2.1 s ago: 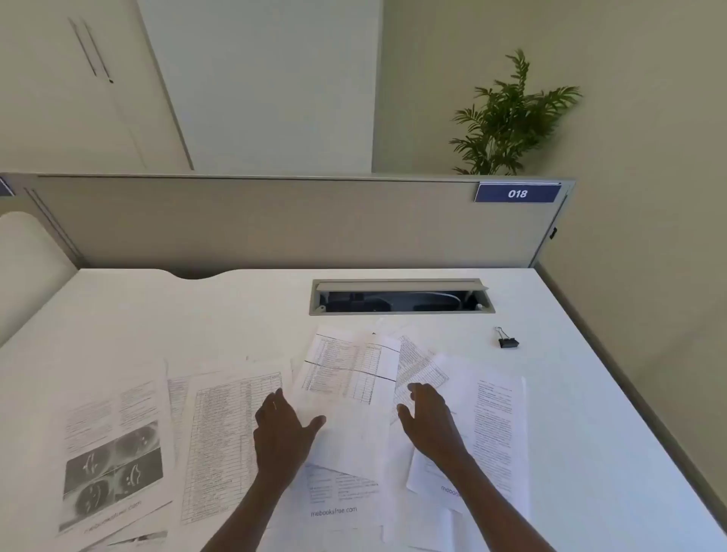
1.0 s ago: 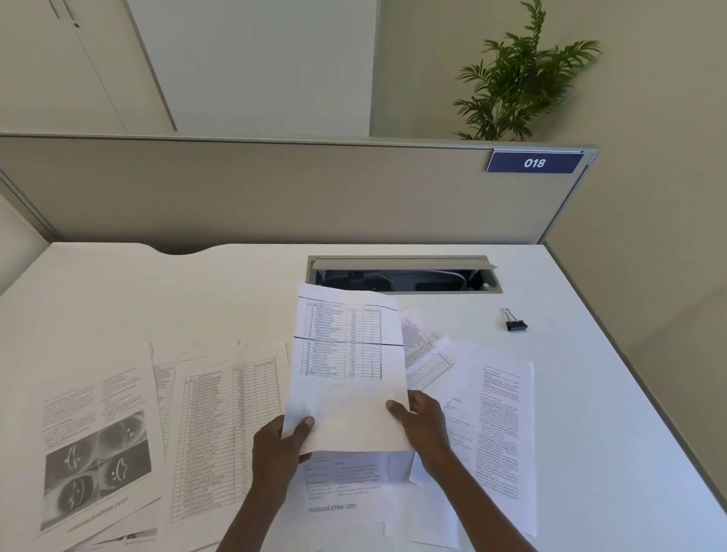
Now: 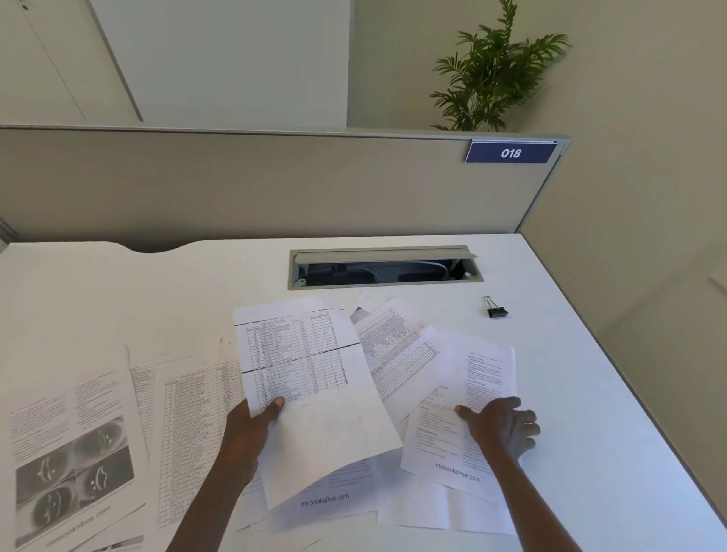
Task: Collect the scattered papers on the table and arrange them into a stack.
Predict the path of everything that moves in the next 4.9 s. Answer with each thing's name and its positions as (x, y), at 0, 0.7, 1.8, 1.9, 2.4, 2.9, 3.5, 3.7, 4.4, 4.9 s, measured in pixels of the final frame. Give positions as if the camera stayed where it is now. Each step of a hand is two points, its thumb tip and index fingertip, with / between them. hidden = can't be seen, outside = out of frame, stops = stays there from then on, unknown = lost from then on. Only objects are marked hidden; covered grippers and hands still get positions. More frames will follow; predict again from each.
half-page table sheet with black lines: (312, 393) (327, 396) hidden hidden hidden hidden hidden hidden hidden hidden
two-column text page: (463, 412) (467, 413) (378, 379) (375, 385) (343, 393) (315, 392) (311, 390) (304, 388) (259, 316) hidden
full-page table sheet: (398, 355) (398, 355) (398, 355) (398, 355) (398, 355) (390, 354) (390, 354) (392, 357) (388, 288) (349, 364)
left hand: (282, 400)/(279, 392) (292, 397)/(293, 388) (325, 389)/(341, 381) (307, 372)/(333, 377) (307, 394)/(312, 384) (278, 393)/(282, 384) (277, 391)/(281, 382) (269, 388)/(274, 377) (229, 324)/(233, 315) (307, 365)/(319, 364)
right hand: (453, 412)/(512, 414) (509, 409)/(518, 401) (424, 364)/(426, 365) (420, 366)/(425, 356) (401, 365)/(416, 358) (410, 364)/(456, 353) (417, 368)/(460, 342) (444, 352)/(466, 332) (459, 217)/(457, 215) (401, 272)/(404, 277)

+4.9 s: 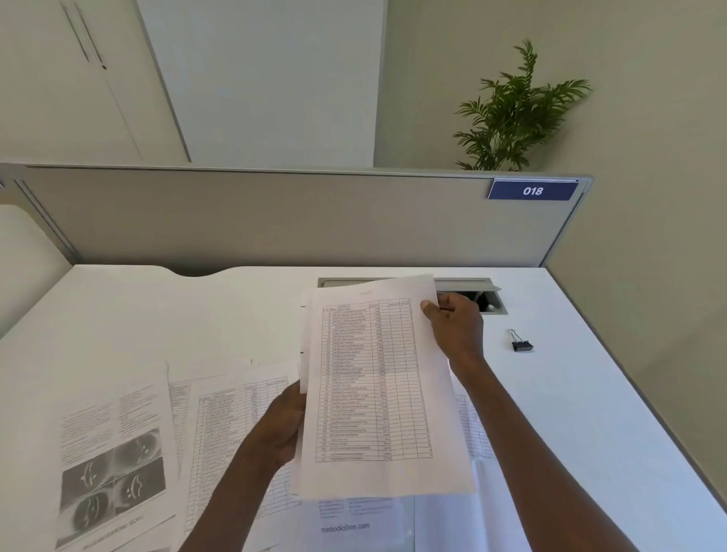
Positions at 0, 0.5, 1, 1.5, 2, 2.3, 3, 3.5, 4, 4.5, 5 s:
full-page table sheet: (377, 385) (386, 398) (361, 391) (343, 400) (348, 420) (358, 425) (350, 420) hidden hidden hidden hidden
creased sheet with short table and handwriting: (477, 478) (477, 478) (477, 478) (480, 480) (500, 480) (524, 479) (510, 427) (333, 429) (284, 442) (292, 425) (292, 415)
page with two round pictures: hidden hidden (429, 380) (429, 380) (429, 380) (429, 380) hidden hidden hidden (400, 390) (414, 395)
left hand: (335, 386)/(346, 387) (317, 371)/(358, 387) (329, 398)/(334, 384) (313, 404)/(316, 390) (315, 424)/(319, 409) (323, 429)/(329, 414) (340, 424)/(345, 411) (286, 423)/(302, 413) (259, 402)/(278, 404) (259, 417)/(265, 405) (257, 409)/(263, 397)
right hand: (426, 300)/(429, 306) (437, 320)/(440, 320) (459, 382)/(495, 381) (477, 465)/(539, 468) (491, 469)/(539, 465) (550, 460)/(556, 459) (518, 359)/(516, 352) (397, 391)/(404, 384) (354, 397)/(371, 369) (413, 409)/(428, 398) (412, 435)/(428, 401)

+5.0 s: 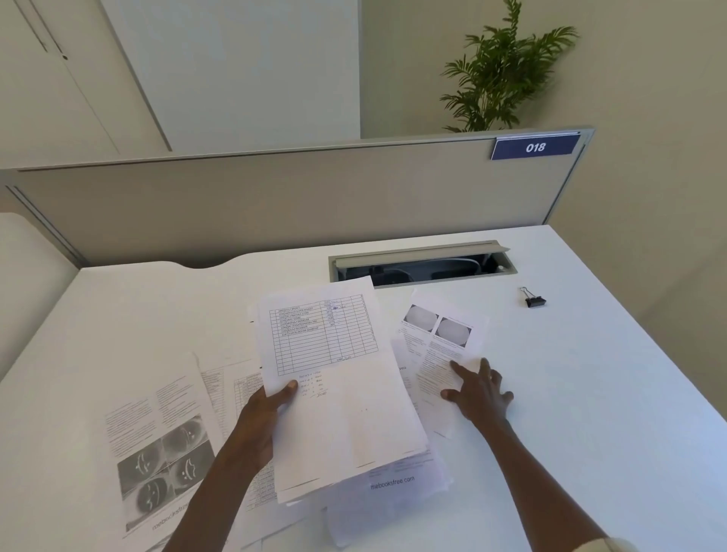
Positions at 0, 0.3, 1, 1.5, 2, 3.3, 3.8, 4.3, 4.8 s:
creased sheet with short table and handwriting: (338, 385) (339, 387) (334, 386) (325, 393) (329, 377) hidden hidden hidden hidden
page with two round pictures: (437, 359) (456, 376) (460, 378) (465, 370) (414, 314) (270, 375) (261, 387) (250, 390) (256, 390)
chapter 14 title page: (395, 472) (395, 472) (395, 472) (395, 472) (395, 472) (395, 472) (370, 423) (365, 422) (367, 354)
left hand: (298, 385)/(303, 373) (299, 386)/(304, 374) (295, 387)/(299, 373) (290, 390)/(293, 375) (296, 376)/(299, 365) (224, 384)/(228, 371) (213, 399)/(216, 385) (199, 401)/(205, 389) (210, 402)/(214, 390)
right hand: (442, 394)/(453, 363) (498, 405)/(486, 373) (455, 403)/(500, 384) (502, 380)/(502, 376) (458, 302)/(463, 297) (398, 401)/(435, 393) (383, 433)/(417, 412) (392, 424)/(413, 410) (412, 338)/(419, 345)

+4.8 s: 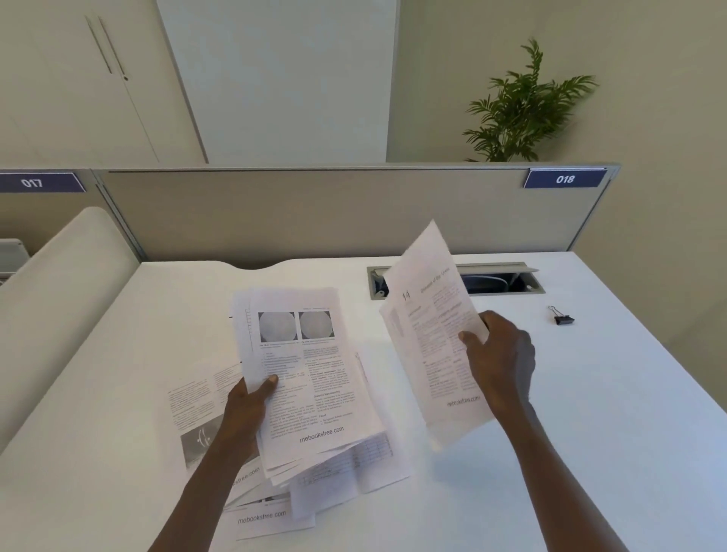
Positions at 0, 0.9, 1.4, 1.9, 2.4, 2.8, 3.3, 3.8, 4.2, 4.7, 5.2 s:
chapter 14 title page: (441, 336) (394, 372) (426, 366) (449, 349) (447, 366) (406, 343) (331, 343) (238, 329) (231, 330) (251, 339) (253, 341)
long list table sheet: (324, 478) (324, 478) (324, 478) (324, 478) (324, 478) (324, 478) (324, 478) (323, 432) (359, 415) (401, 405) (394, 409)
page with four eye photos: (207, 432) (207, 432) (207, 432) (207, 432) (207, 432) (207, 432) (207, 432) (207, 432) (249, 436) (294, 422) (275, 418)
page with pictures and website footer: (264, 510) (264, 510) (264, 510) (264, 510) (264, 510) (264, 510) (264, 510) (264, 510) (288, 496) (346, 484) (346, 486)
folded table sheet: hidden hidden hidden (384, 451) (384, 451) (384, 451) (384, 451) (393, 436) (401, 424) (447, 404) (419, 427)
table sheet with handwritten notes: hidden hidden hidden hidden hidden hidden hidden hidden (241, 534) (299, 525) (300, 527)
left hand: (278, 380)/(280, 371) (321, 369)/(325, 353) (346, 371)/(349, 357) (366, 360)/(360, 352) (376, 373)/(373, 362) (338, 346)/(337, 339) (295, 353)/(298, 342) (223, 345)/(227, 332) (218, 347)/(221, 334) (234, 356)/(237, 343) (235, 357)/(239, 344)
right hand: (470, 331)/(477, 337) (399, 354)/(401, 340) (416, 370)/(412, 355) (435, 360)/(442, 342) (434, 376)/(437, 351) (423, 364)/(429, 353) (378, 356)/(378, 357) (303, 452)/(311, 401) (306, 479)/(310, 419) (369, 453)/(367, 404) (402, 413)/(457, 386)

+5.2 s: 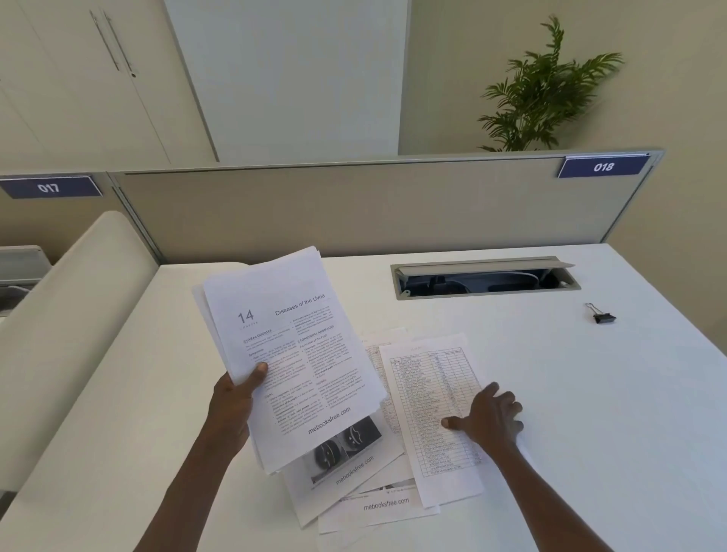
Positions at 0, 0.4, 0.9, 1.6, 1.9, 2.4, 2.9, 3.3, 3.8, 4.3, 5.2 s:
chapter 14 title page: (293, 359) (306, 358) (298, 369) (313, 379) hidden hidden hidden hidden hidden hidden hidden
long list table sheet: (432, 419) (434, 419) (444, 410) (404, 341) (351, 359) (336, 369) (324, 371) (278, 361) (264, 369) (249, 377) hidden
page with four eye photos: (341, 442) (341, 442) (341, 442) (341, 442) (341, 442) (341, 442) (341, 442) (341, 442) (284, 451) (284, 391) (219, 364)
folded table sheet: (436, 409) (365, 394) stops
left hand: (267, 369)/(271, 355) (281, 368)/(284, 356) (271, 377)/(274, 367) (289, 382)/(294, 373) (307, 383)/(316, 377) (301, 377)/(315, 372) (291, 380)/(297, 368) (252, 376)/(259, 362) (241, 380)/(247, 365) (225, 387)/(230, 374) (261, 381)/(269, 371)
right hand: (440, 422)/(497, 393) (440, 424)/(486, 405) (455, 419)/(487, 396) (409, 337)/(431, 311) (374, 346)/(398, 324) (366, 355)/(391, 338) (382, 338)/(386, 347) (362, 418)/(397, 395) (355, 433)/(368, 415) (386, 389)/(390, 394) (338, 365)/(360, 340)

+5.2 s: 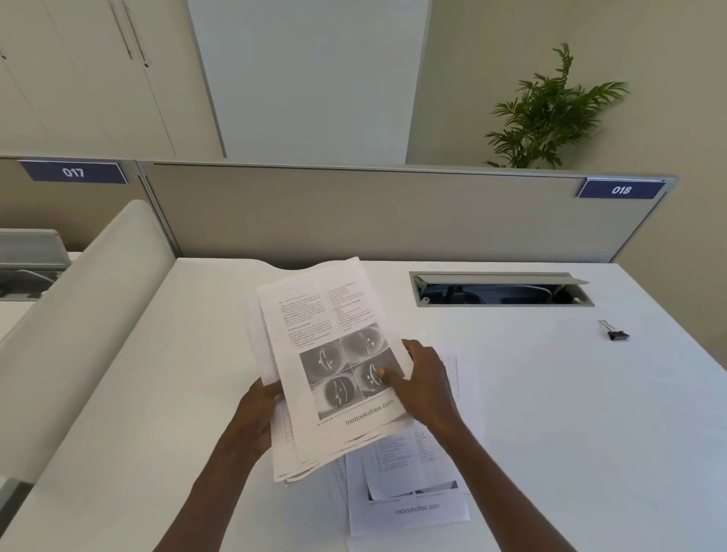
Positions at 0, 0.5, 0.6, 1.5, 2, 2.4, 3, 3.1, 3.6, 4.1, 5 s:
page with four eye photos: (335, 359) (332, 366) (328, 370) (325, 376) (313, 377) (311, 379) hidden hidden hidden hidden hidden
table sheet with pen marks: (407, 455) (407, 455) (407, 455) (408, 415) (411, 394) (425, 320) (358, 343) (355, 350) (359, 357) (361, 329) (358, 370)
page with pictures and website footer: (413, 503) (413, 503) (413, 503) (413, 503) (426, 485) (445, 424) (371, 445) (367, 452) (353, 482) hidden hidden
left hand: (294, 380)/(302, 371) (298, 370)/(304, 361) (296, 378)/(301, 365) (288, 381)/(292, 368) (278, 383)/(282, 370) (278, 381)/(279, 370) (300, 358)/(313, 359) (313, 365)/(320, 359) (323, 374)/(337, 359) (321, 355)/(323, 341) (342, 384)/(331, 365)
right hand: (379, 367)/(397, 344) (366, 388)/(391, 345) (378, 371)/(400, 354) (414, 437)/(449, 419) (436, 403)/(449, 397) (453, 335)/(464, 329) (398, 363)/(410, 352) (398, 364)/(405, 355) (392, 378)/(379, 370) (391, 349)/(405, 331) (382, 376)/(393, 355)

